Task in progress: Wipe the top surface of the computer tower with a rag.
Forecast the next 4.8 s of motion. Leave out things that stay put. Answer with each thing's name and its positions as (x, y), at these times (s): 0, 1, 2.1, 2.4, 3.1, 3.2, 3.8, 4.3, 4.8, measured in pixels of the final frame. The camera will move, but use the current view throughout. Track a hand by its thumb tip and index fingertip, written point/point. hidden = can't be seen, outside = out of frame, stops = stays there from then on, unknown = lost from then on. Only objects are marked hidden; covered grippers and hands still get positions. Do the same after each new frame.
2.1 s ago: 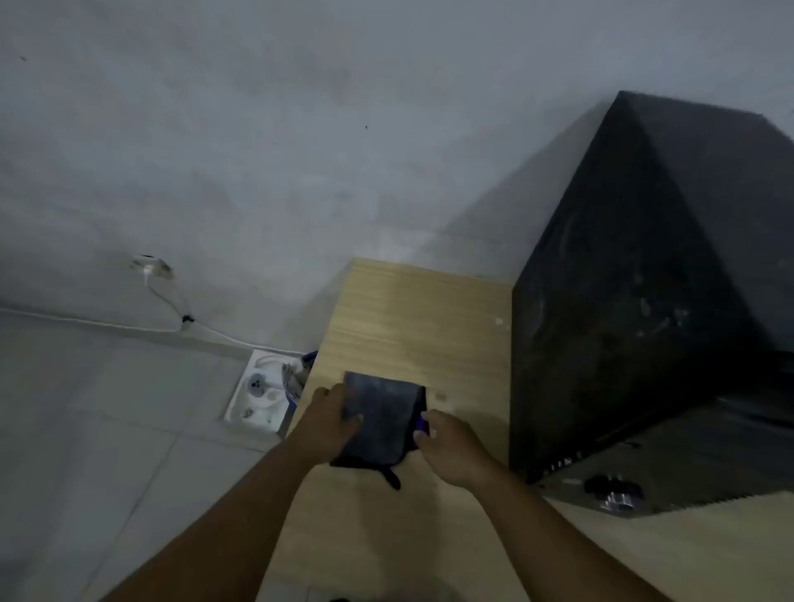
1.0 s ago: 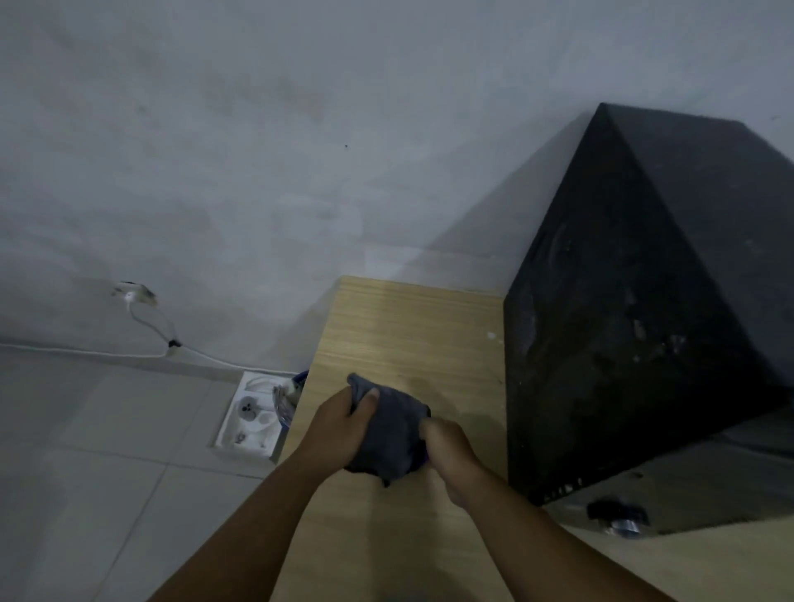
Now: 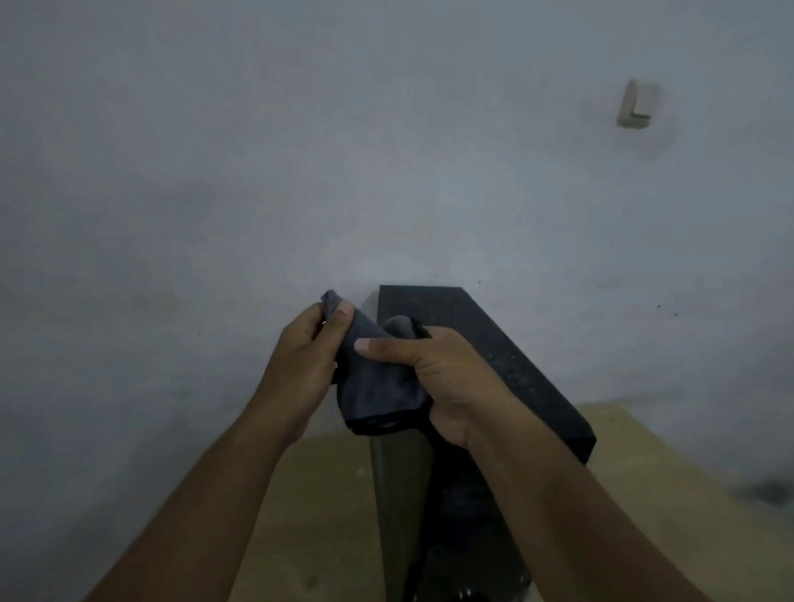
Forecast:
gray and purple rag: (376, 375) (503, 295) (469, 301) (454, 292) (472, 301) (478, 307) (464, 294) (454, 287) (467, 307)
left hand: (343, 303)/(360, 316) (390, 311)/(392, 316) (377, 302)/(380, 308) stops
right hand: (355, 346)/(366, 353) (502, 284)/(501, 256) (459, 285)/(466, 290) (447, 277)/(452, 280) (465, 287)/(474, 295) (471, 292)/(478, 301) (458, 283)/(465, 292) (448, 275)/(459, 283) (466, 304)/(454, 293)

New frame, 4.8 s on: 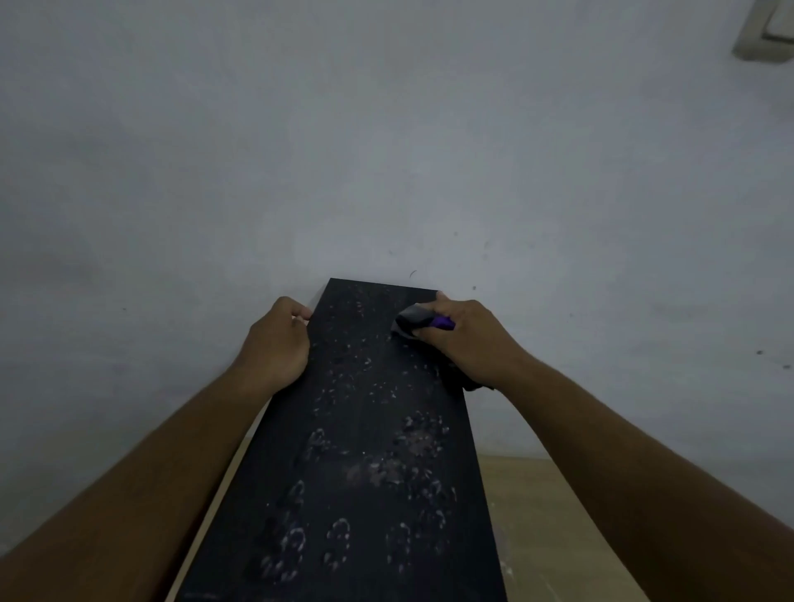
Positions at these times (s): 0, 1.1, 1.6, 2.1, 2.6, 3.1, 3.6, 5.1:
gray and purple rag: (422, 330) (413, 293) (410, 331) (410, 324) (402, 286) (393, 317) (399, 335) (369, 346)
right hand: (418, 327)/(409, 306) (412, 285)/(408, 283) (404, 326)/(393, 314) (405, 319)/(392, 311) (403, 282)/(399, 281) (387, 313)/(376, 304) (395, 329)/(391, 330) (363, 348)/(353, 342)

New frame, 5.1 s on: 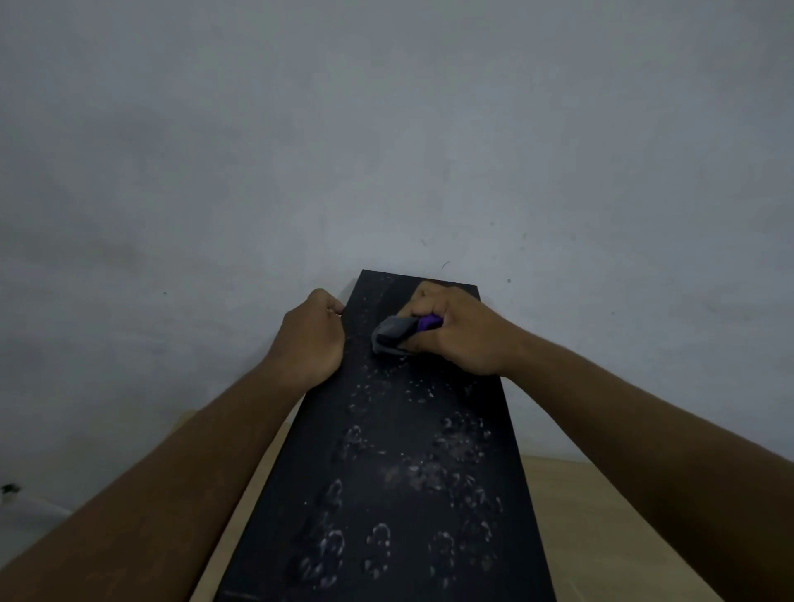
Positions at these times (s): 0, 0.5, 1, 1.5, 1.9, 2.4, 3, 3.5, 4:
gray and purple rag: (401, 336) (400, 278) (380, 268) (373, 278) (381, 313) (384, 315) (370, 264) (359, 287) (356, 337)
left hand: (326, 304)/(338, 305) (323, 305)/(339, 304) (322, 310)/(337, 308) (324, 310)/(339, 307) (323, 313)/(339, 308) (322, 314)/(338, 307) (321, 313)/(337, 306) (319, 314)/(329, 303) (306, 310)/(324, 305)
right hand: (394, 339)/(385, 332) (401, 277)/(403, 285) (388, 270)/(387, 275) (377, 277)/(365, 272) (381, 314)/(364, 307) (380, 315)/(367, 307) (371, 264)/(381, 274) (365, 282)/(347, 278) (356, 341)/(337, 325)

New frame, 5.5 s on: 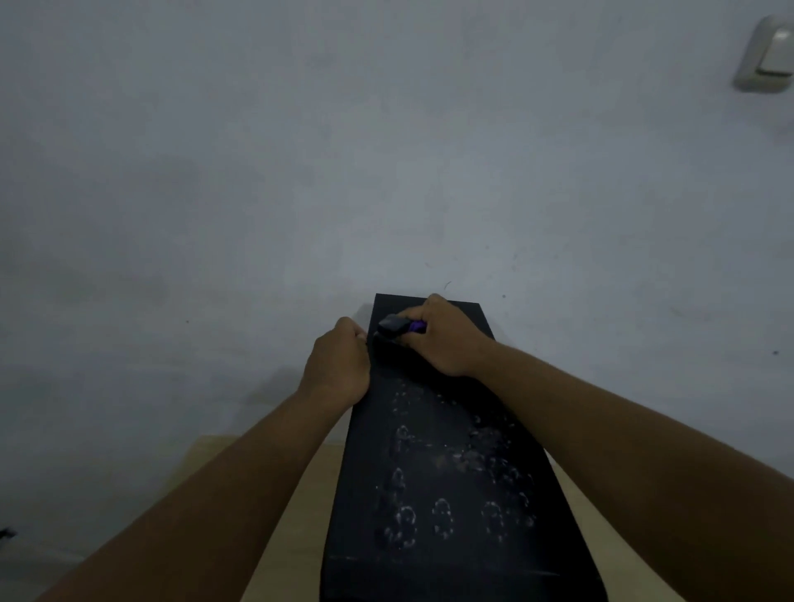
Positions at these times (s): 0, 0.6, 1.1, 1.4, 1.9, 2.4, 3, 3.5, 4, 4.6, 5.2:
gray and purple rag: (398, 330) (383, 288) (459, 291) (476, 292) (443, 328) (443, 351) (427, 354) (427, 347) (415, 358) (413, 367) (402, 381)
left hand: (356, 330)/(359, 339) (363, 341)/(359, 335) (364, 345)/(359, 335) (361, 342)/(355, 343) (363, 348)/(359, 339) (363, 345)/(362, 340) (364, 330)/(363, 334) (370, 382)/(375, 368) (361, 385)/(362, 360) (364, 388)/(362, 363) (362, 388)/(356, 361)
right hand: (389, 338)/(381, 325) (381, 290)/(389, 295) (459, 302)/(474, 300) (475, 308)/(481, 308) (445, 326)/(447, 329) (449, 348)/(445, 354) (432, 352)/(427, 343) (447, 346)/(426, 337) (439, 361)/(417, 352) (447, 373)/(412, 368) (439, 385)/(396, 380)

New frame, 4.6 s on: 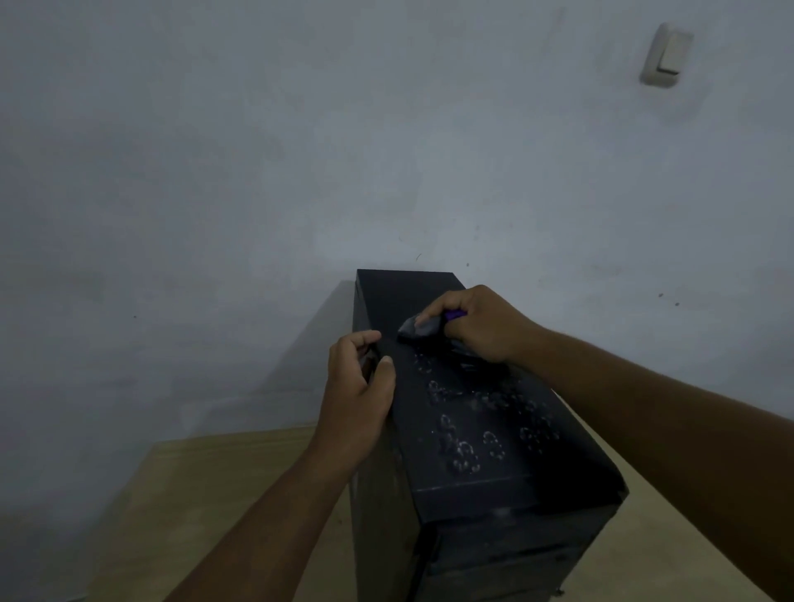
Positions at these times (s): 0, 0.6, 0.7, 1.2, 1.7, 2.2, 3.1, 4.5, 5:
gray and purple rag: (424, 329) (419, 342) (407, 330) (396, 335) (381, 323) (407, 355) (391, 302) (403, 331) (414, 370)
left hand: (385, 353)/(380, 330) (383, 353)/(372, 330) (382, 352)/(372, 331) (381, 356)/(358, 335) (380, 354)/(364, 334) (380, 358)/(365, 335) (380, 356)/(380, 335) (382, 357)/(374, 335) (354, 373)/(369, 337)
right hand: (455, 331)/(425, 330) (452, 341)/(415, 342) (441, 328)/(405, 330) (432, 332)/(392, 337) (407, 321)/(372, 316) (446, 347)/(403, 349) (420, 303)/(385, 300) (437, 326)/(395, 327) (454, 361)/(395, 363)

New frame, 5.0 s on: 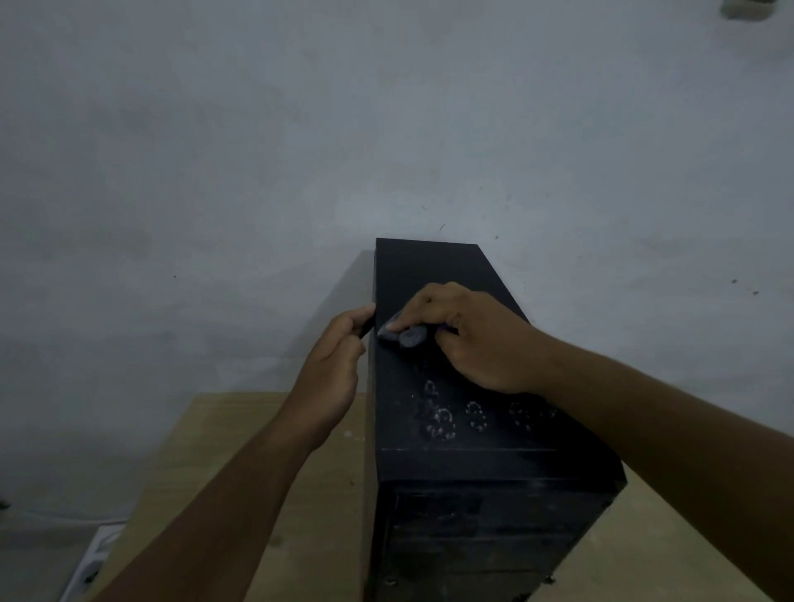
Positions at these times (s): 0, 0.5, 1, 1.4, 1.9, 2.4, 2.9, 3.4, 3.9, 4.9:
gray and purple rag: (407, 335) (398, 346) (411, 346) (416, 295) (463, 373) (474, 338) (462, 283) (472, 310) (436, 401) (419, 452)
left hand: (351, 336)/(371, 302) (345, 336)/(372, 304) (369, 322)/(375, 302) (376, 318)/(395, 321) (378, 321)/(394, 343) (378, 320)/(397, 336) (378, 320)/(401, 327) (382, 321)/(401, 328) (377, 324)/(389, 340) (386, 327)/(390, 322)
right hand: (451, 330)/(387, 327) (437, 339)/(374, 338) (452, 341)/(388, 339) (454, 297)/(407, 290) (507, 372)/(444, 366) (504, 340)/(463, 336) (488, 284)/(453, 278) (499, 308)/(460, 303) (473, 399)/(415, 393) (456, 457)/(395, 442)

